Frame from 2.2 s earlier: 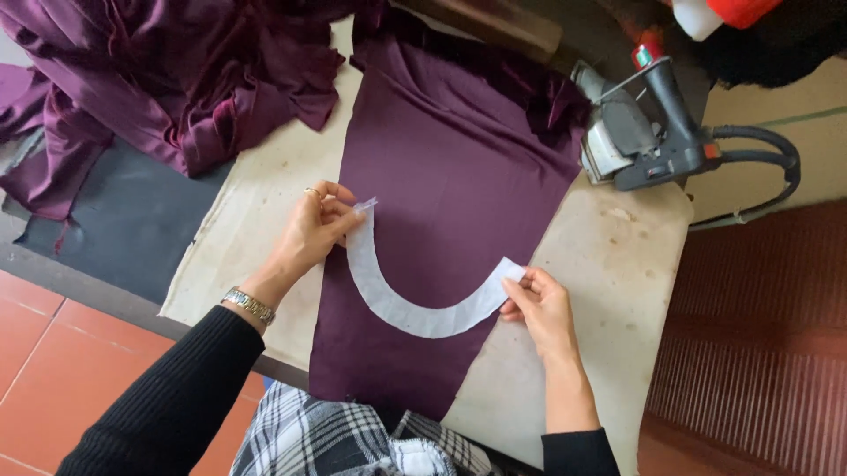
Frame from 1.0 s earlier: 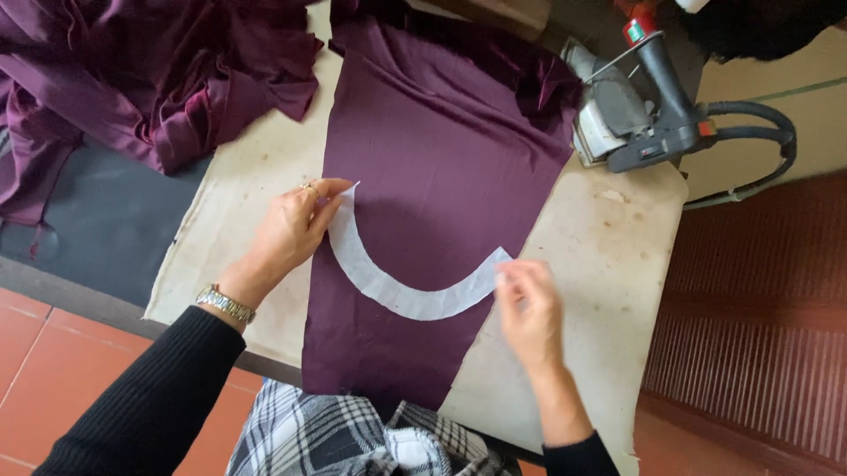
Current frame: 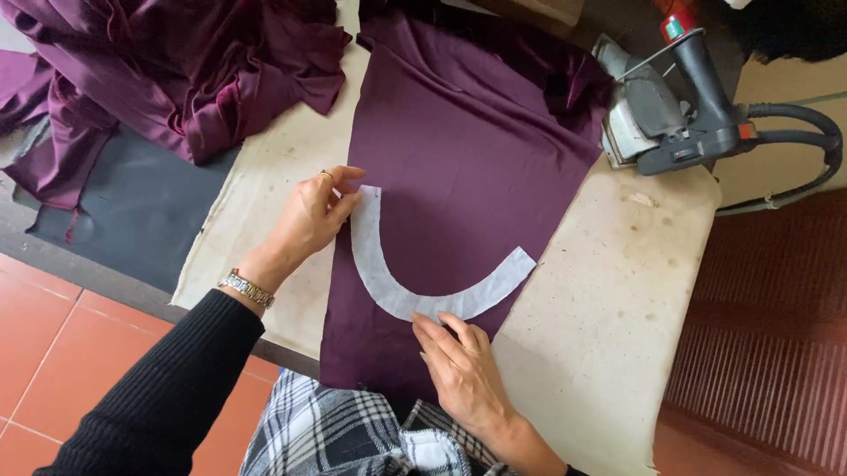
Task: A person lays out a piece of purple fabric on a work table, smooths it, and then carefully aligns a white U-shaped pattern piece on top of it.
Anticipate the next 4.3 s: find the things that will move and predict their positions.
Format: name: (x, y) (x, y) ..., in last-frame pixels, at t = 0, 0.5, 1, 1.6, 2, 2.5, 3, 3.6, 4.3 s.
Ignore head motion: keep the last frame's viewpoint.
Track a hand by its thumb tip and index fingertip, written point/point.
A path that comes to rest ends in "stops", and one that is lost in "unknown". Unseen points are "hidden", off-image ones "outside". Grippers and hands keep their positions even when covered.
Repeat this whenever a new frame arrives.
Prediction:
left hand: (354, 196)/(362, 178) (357, 202)/(359, 180) (349, 214)/(357, 195) (348, 221)/(347, 188) (390, 309)/(401, 304) (352, 243)/(338, 233) (352, 206)/(352, 204) (346, 198)/(336, 172) (410, 312)/(414, 301)
right hand: (426, 348)/(416, 324) (427, 348)/(416, 328) (429, 354)/(417, 333) (426, 361)/(414, 338) (446, 357)/(447, 338) (434, 356)/(431, 339) (421, 367)/(419, 347) (542, 291)/(539, 288) (531, 266)/(532, 265)

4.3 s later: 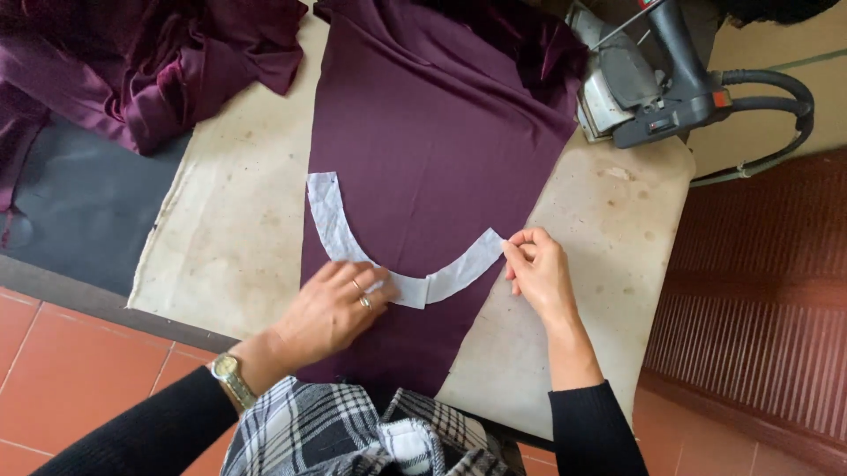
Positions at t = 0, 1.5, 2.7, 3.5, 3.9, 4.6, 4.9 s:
white U-shaped pattern piece: (406, 291) (402, 295) (394, 310) (393, 312) (393, 300) stops
tapered purple fabric panel: (422, 172) (422, 172) (422, 172) (422, 172) (422, 172) (423, 186) (421, 190)
left hand: (384, 300)/(388, 288) (307, 169)/(304, 175) (304, 198)/(304, 201) (318, 205)/(299, 185) (317, 214)/(290, 190) (349, 92)/(313, 69) (364, 89)/(348, 74)
right hand: (508, 245)/(509, 244) (410, 335)/(393, 313) (393, 352)/(381, 332) (476, 326)/(472, 324) (467, 300)/(474, 302) (542, 160)/(547, 169) (546, 150)/(549, 157)

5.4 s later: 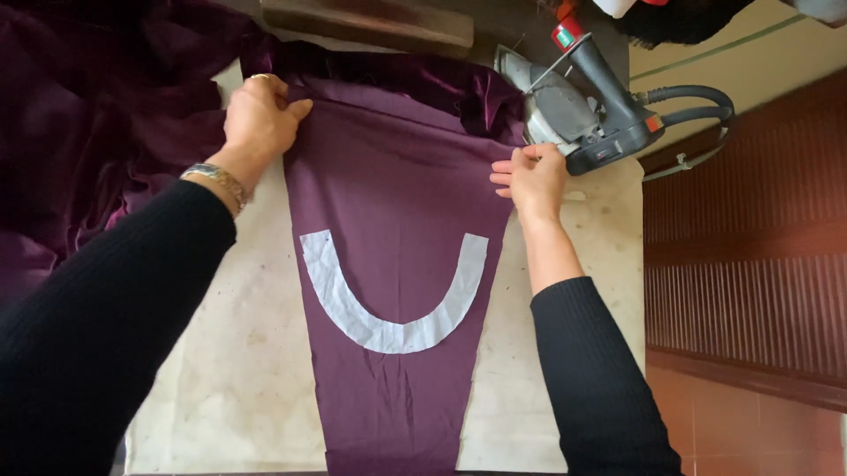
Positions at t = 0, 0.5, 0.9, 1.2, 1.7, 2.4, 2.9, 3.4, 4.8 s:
white U-shaped pattern piece: (393, 338) (393, 338) (393, 338) (393, 338) (402, 328) (404, 332) (404, 347) (405, 357) (409, 353)
tapered purple fabric panel: (394, 218) (410, 230) stops
left hand: (309, 106)/(287, 99) (307, 223)/(287, 190) (371, 407)/(378, 384) (389, 428)/(399, 411) (387, 388)/(392, 364) (396, 382)/(397, 353) (394, 394)/(398, 369) (396, 409)/(401, 383) (317, 259)/(306, 266)
right hand: (518, 153)/(518, 155) (540, 242)/(536, 250) (503, 321)/(499, 327) (492, 307)/(490, 315) (482, 306)/(483, 312) (476, 300)/(478, 312) (480, 314)/(482, 327) (478, 321)/(481, 334) (422, 401)/(408, 379)

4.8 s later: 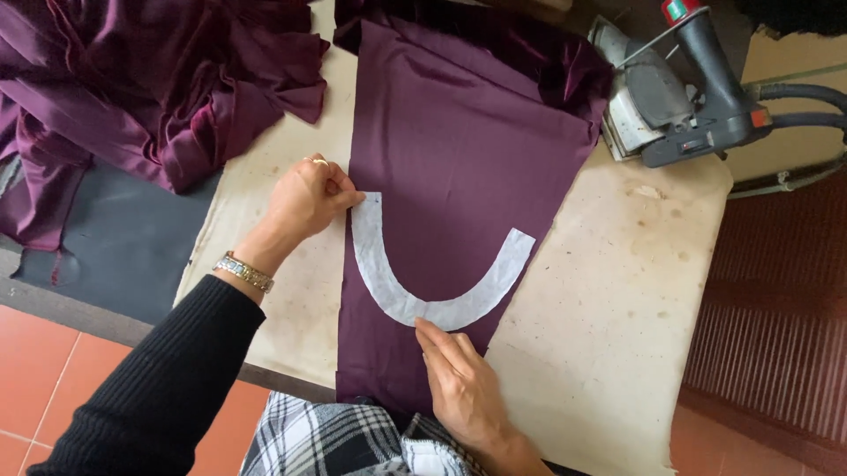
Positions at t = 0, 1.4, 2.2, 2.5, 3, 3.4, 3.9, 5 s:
left hand: (360, 197)/(349, 201) (410, 338)/(428, 315) (381, 272)/(384, 260) (375, 262)/(380, 253) (409, 323)/(420, 313) (397, 328)/(409, 313) (383, 322)/(391, 310) (363, 194)/(353, 198)
right hand: (428, 352)/(420, 328) (453, 344)/(447, 324) (529, 298)/(518, 279) (533, 294)/(521, 277) (529, 296)/(516, 281) (493, 325)/(485, 312) (451, 357)/(441, 340) (444, 347)/(431, 325)

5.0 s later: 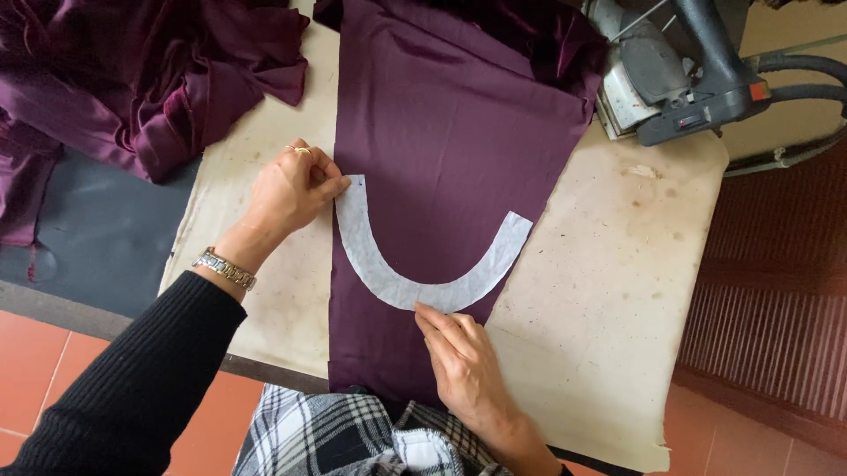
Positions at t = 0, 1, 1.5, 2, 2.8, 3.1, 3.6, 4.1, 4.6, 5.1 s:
left hand: (344, 181)/(334, 186) (332, 165)/(327, 167) (391, 332)/(407, 305) (381, 336)/(398, 310) (394, 328)/(409, 304) (391, 327)/(405, 304) (407, 340)/(425, 314) (402, 338)/(421, 313) (389, 341)/(407, 293) (360, 276)/(371, 225)
right hand: (431, 336)/(418, 314) (426, 338)/(415, 314) (427, 338)/(415, 316) (441, 352)/(432, 335) (435, 348)/(431, 327) (439, 351)/(433, 331) (520, 258)/(498, 250) (500, 272)/(484, 263) (417, 335)/(409, 315) (418, 335)/(409, 314)

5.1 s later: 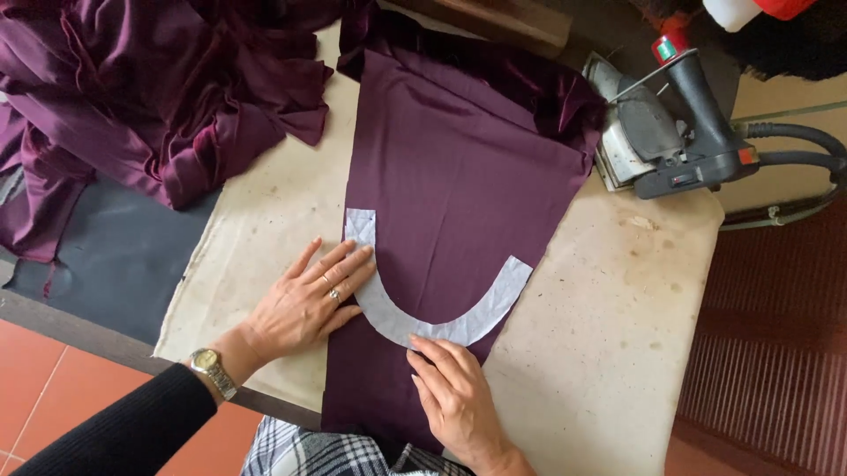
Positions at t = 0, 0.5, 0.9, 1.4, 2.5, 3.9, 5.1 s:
left hand: (362, 310)/(376, 261) (385, 368)/(405, 335) (387, 375)/(408, 339) (389, 371)/(410, 338) (401, 377)/(421, 341) (397, 377)/(419, 342) (367, 362)/(385, 324)
right hand: (415, 373)/(407, 351) (415, 372)/(408, 353) (415, 372)/(409, 354) (436, 362)/(431, 345) (469, 345)/(464, 324) (483, 340)/(483, 317) (432, 373)/(424, 357)

